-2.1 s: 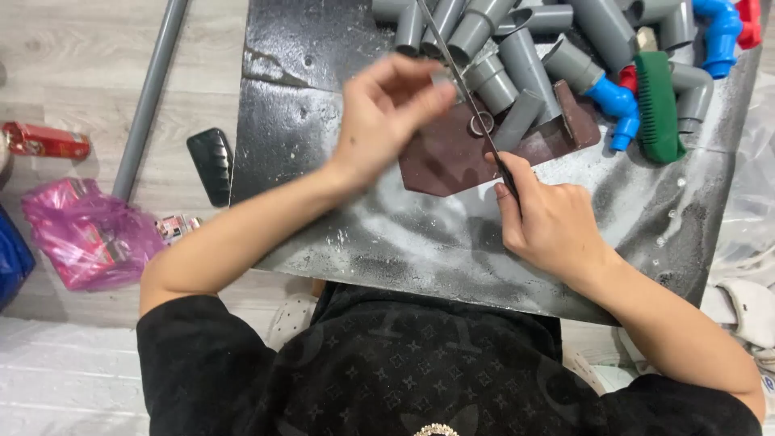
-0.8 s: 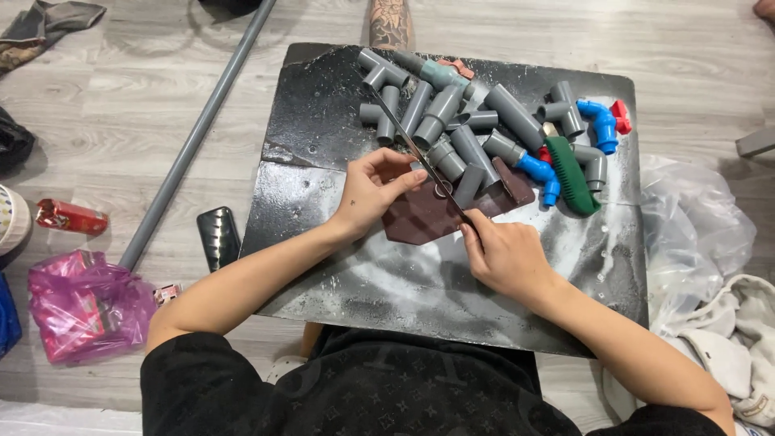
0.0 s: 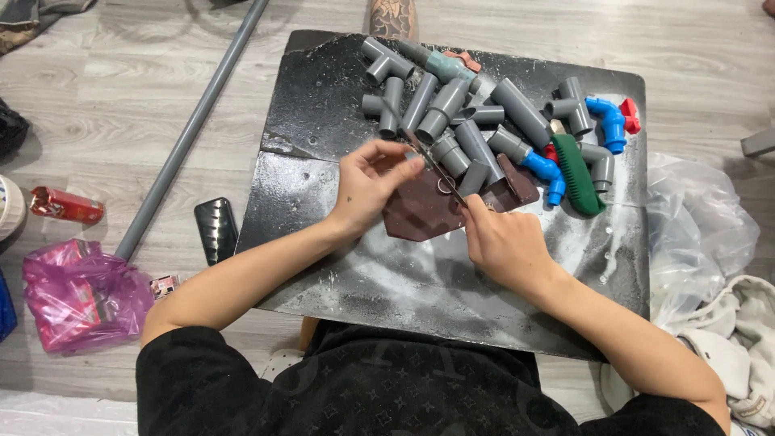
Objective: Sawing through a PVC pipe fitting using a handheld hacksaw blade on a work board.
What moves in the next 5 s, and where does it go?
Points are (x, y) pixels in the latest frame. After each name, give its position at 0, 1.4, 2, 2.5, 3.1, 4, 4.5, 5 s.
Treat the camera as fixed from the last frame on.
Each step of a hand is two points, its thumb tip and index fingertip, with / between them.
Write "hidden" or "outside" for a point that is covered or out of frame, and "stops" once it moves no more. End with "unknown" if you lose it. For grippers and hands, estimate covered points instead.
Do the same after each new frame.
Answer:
short grey PVC pipe ring: (413, 156) (417, 158) (403, 147) (401, 139) (419, 160) (424, 166) (414, 157) (416, 166)
left hand: (424, 165)/(411, 151) (432, 167)/(415, 152) (414, 154)/(399, 139) (411, 148)/(399, 136) (432, 170)/(415, 154) (432, 175)/(419, 158) (426, 168)/(411, 151) (429, 175)/(413, 158)

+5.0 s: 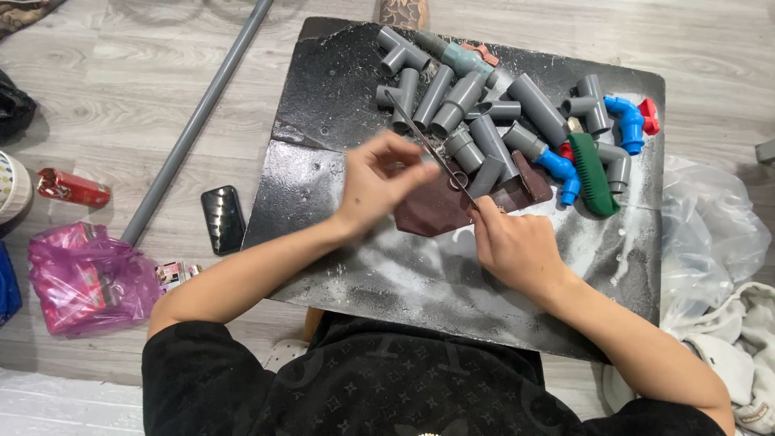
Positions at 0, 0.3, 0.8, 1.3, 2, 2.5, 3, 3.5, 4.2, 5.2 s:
saw blade with black handle: (448, 171) (449, 170) (446, 171) (448, 168) (447, 172) (445, 174) (439, 206) (373, 168) stops
short grey PVC pipe ring: (429, 160) (432, 161) (424, 157) (426, 150) (442, 177) (450, 201) (449, 183) (455, 208) (452, 212) (454, 228)
left hand: (442, 170)/(425, 152) (444, 169)/(427, 152) (440, 165)/(422, 149) (437, 162)/(421, 146) (449, 185)/(433, 165) (454, 204)/(448, 193) (450, 187)/(452, 172) (459, 215)/(457, 194) (456, 221)/(457, 201) (462, 235)/(445, 216)
right hand: (477, 211)/(481, 217) (478, 211)/(481, 218) (475, 212)/(482, 218) (475, 210)/(485, 216) (477, 212)/(479, 217) (476, 214)/(480, 217) (472, 222)/(472, 211) (471, 210)/(469, 197) (473, 212)/(466, 216) (470, 216)/(476, 223)

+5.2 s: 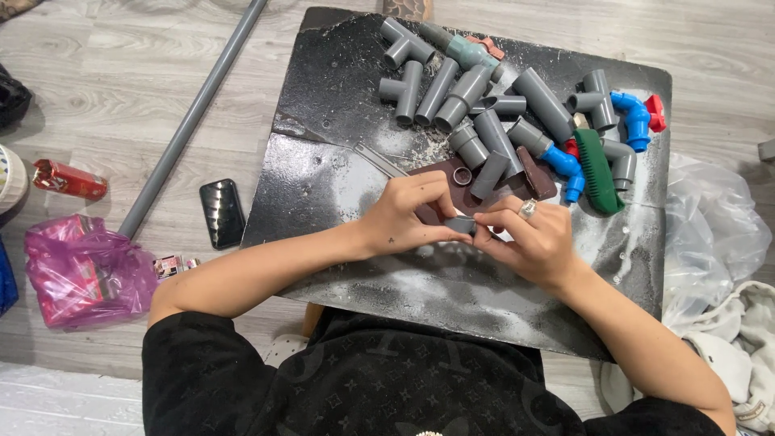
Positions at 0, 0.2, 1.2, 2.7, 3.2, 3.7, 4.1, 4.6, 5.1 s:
left hand: (468, 232)/(452, 213) (466, 232)/(455, 210) (466, 215)/(462, 206) (463, 212)/(453, 207) (462, 220)/(452, 219) (475, 242)/(481, 205) (457, 225)/(473, 218) (458, 215)/(473, 207) (458, 217)/(470, 208)
right hand: (477, 213)/(483, 220) (481, 212)/(484, 220) (472, 235)/(479, 233) (467, 227)/(473, 237) (462, 243)/(467, 243) (463, 233)/(476, 237) (469, 227)/(475, 237) (473, 223)/(479, 233) (475, 221)/(479, 230)

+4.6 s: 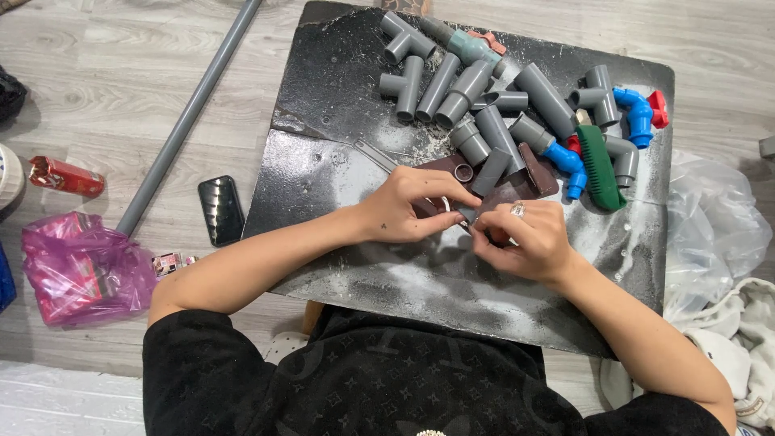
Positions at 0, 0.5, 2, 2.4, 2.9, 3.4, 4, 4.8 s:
short grey PVC pipe ring: (466, 213) (466, 213) (466, 222) (469, 217) (466, 205) (469, 204) (466, 206) (453, 232)
left hand: (460, 211)/(476, 203) (460, 213)/(473, 205) (463, 204)/(469, 202) (467, 230)/(474, 205) (470, 206)/(474, 191) (471, 216)/(477, 188) (470, 212)/(469, 196) (469, 203)/(471, 214)
right hand: (476, 219)/(481, 230) (477, 218)/(481, 226) (497, 212)/(491, 227) (494, 208)/(493, 219) (490, 202)/(484, 200) stops

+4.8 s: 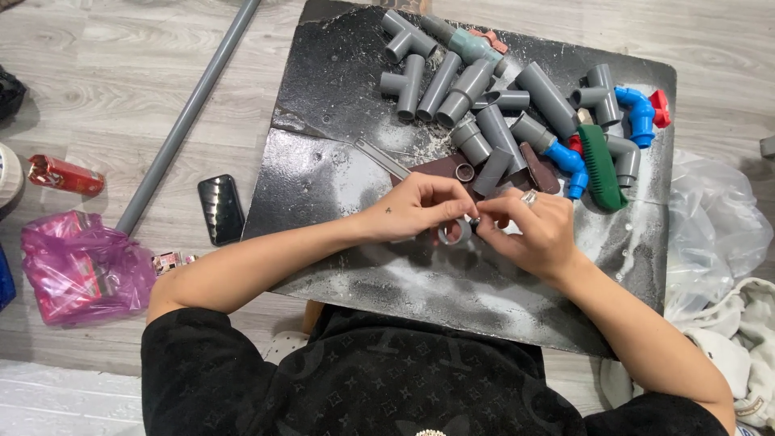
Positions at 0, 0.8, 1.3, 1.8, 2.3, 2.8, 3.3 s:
short grey PVC pipe ring: (454, 231) (461, 201) (462, 201) (457, 197) stops
left hand: (470, 203)/(472, 214) (465, 196)/(471, 185) (464, 197)/(468, 185) (465, 202)/(469, 190) (466, 202)/(468, 191) (466, 206)/(469, 199) (466, 202)/(465, 191)
right hand: (487, 202)/(483, 204) (489, 197)/(488, 199) (491, 190)/(493, 198) (510, 180)/(524, 199) (524, 172)/(538, 199) (531, 180)/(542, 192) (500, 186)/(516, 204)

